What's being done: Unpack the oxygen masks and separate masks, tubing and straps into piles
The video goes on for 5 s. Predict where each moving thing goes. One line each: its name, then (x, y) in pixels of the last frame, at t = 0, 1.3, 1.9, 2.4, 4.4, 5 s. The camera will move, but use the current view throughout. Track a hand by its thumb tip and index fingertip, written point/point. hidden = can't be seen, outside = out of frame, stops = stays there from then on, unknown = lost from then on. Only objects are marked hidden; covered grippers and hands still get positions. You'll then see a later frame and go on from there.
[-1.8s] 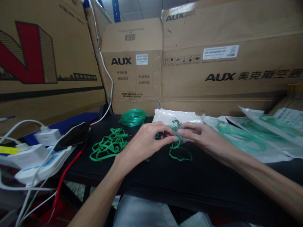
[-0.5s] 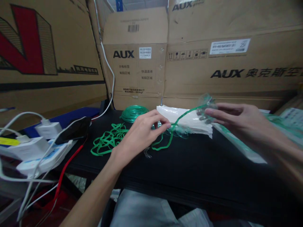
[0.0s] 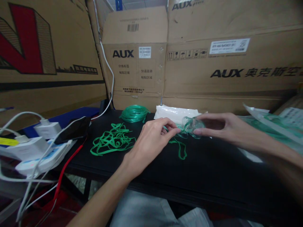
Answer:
clear green oxygen mask: (193, 127) (193, 125) (207, 109) (193, 124) hidden (173, 127)
green elastic strap: (180, 147) (178, 152) (179, 153) (178, 164) hidden hidden
small metal nose clip: hidden hidden (210, 103) hidden hidden (166, 125)
left hand: (182, 131)/(178, 132) (179, 135)/(178, 141) (183, 142)/(179, 146) (182, 176)/(186, 146) (209, 129)/(202, 133) (171, 114)/(172, 128)
right hand: (193, 133)/(189, 126) (192, 132)/(188, 123) (199, 113)/(201, 116) (190, 128)/(189, 122) (178, 137)/(173, 135) (174, 133)/(176, 129)

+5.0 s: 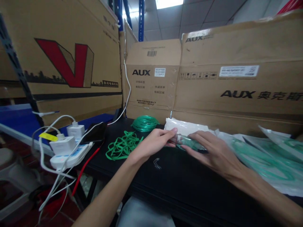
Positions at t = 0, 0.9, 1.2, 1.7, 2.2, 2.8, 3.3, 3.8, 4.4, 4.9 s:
clear green oxygen mask: (186, 141) (186, 143) (187, 146) (191, 144) (192, 145) (193, 145) (195, 147) (196, 144) (195, 142) (198, 144)
small metal nose clip: (179, 138) (183, 139) (184, 141) (187, 136) (187, 136) (188, 137) (188, 135) (187, 140) (186, 139) (187, 137)
left hand: (185, 129)/(184, 142) (184, 140)/(184, 140) (184, 143)/(184, 140) (187, 139)/(185, 140) (188, 141)/(187, 143) (190, 142)/(188, 145) (189, 140)/(190, 135) (189, 146)/(189, 137) (188, 146)/(187, 139) (188, 144)/(191, 134)
right hand: (186, 147)/(188, 143) (186, 142)/(183, 140) (186, 143)/(183, 142) (189, 139)/(185, 137) (190, 139)/(183, 135) (191, 140)/(183, 136) (189, 136)/(181, 138) (191, 142)/(189, 138) (191, 145)/(188, 137) (190, 145)/(186, 141)

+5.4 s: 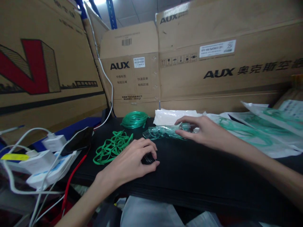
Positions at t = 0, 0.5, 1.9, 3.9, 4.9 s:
clear green oxygen mask: (185, 130) (184, 125) (189, 136) stops
white and clear plastic pouch: (241, 135) (241, 135) (241, 135) (243, 131) (171, 109)
coiled green tubing: (246, 132) (246, 132) (246, 132) hidden (168, 107)
left hand: (158, 163)/(156, 159) (153, 161)/(157, 148) (178, 133)/(179, 129) (177, 127)/(178, 126) (169, 108)/(170, 107)
right hand: (177, 131)/(175, 127) (179, 127)/(176, 120) (189, 133)/(187, 132) (226, 124)/(232, 127) (186, 116)/(186, 116)

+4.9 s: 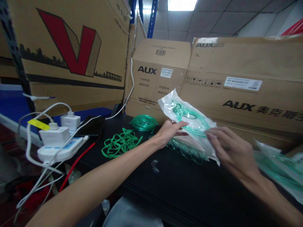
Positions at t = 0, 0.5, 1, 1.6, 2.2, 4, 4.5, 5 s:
white and clear plastic pouch: (190, 124) (187, 124) (194, 123) (197, 119) (181, 118) (196, 138) (196, 139) (198, 141)
coiled green tubing: (195, 123) (190, 121) (198, 128) (205, 125) (222, 127) hidden hidden (230, 200)
clear green oxygen mask: (179, 112) (177, 112) (188, 115) (191, 114) (196, 125) hidden hidden (200, 179)
left hand: (190, 123)/(190, 122) (184, 121)/(184, 121) (192, 128)/(190, 125) (190, 127)/(184, 128) (168, 117)/(171, 119) (197, 143)/(198, 139) (211, 147)/(208, 139) (210, 171)/(207, 173)
right hand: (206, 136)/(204, 136) (213, 133)/(210, 134) (204, 134)/(203, 138) (206, 135)/(208, 136) (231, 128)/(232, 129) unknown

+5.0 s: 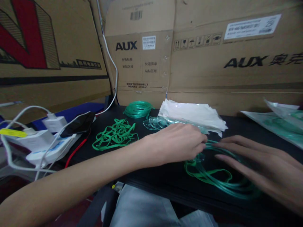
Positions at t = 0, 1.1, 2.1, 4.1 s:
coiled green tubing: (228, 170) (217, 170) (216, 170) (223, 180)
clear green oxygen mask: (195, 154) (188, 153) (188, 151) (164, 143)
left hand: (205, 145)/(203, 148) (196, 157)/(193, 155) (195, 156)/(195, 152) (204, 151)/(201, 145)
right hand: (226, 156)/(213, 149) (207, 155)/(204, 161) (204, 157)/(203, 159) (219, 155)/(213, 155)

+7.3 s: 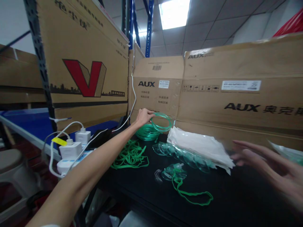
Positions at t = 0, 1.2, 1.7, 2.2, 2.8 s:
coiled green tubing: (160, 122) (151, 131) stops
clear green oxygen mask: (174, 172) (177, 169) (188, 164) (194, 155) (200, 158)
green elastic strap: (192, 194) (192, 194) (189, 189) (190, 167) (191, 162)
left hand: (156, 116)/(155, 116) (171, 172)/(177, 166) (188, 158)/(193, 154) (194, 159)/(191, 158) (194, 162)/(192, 162)

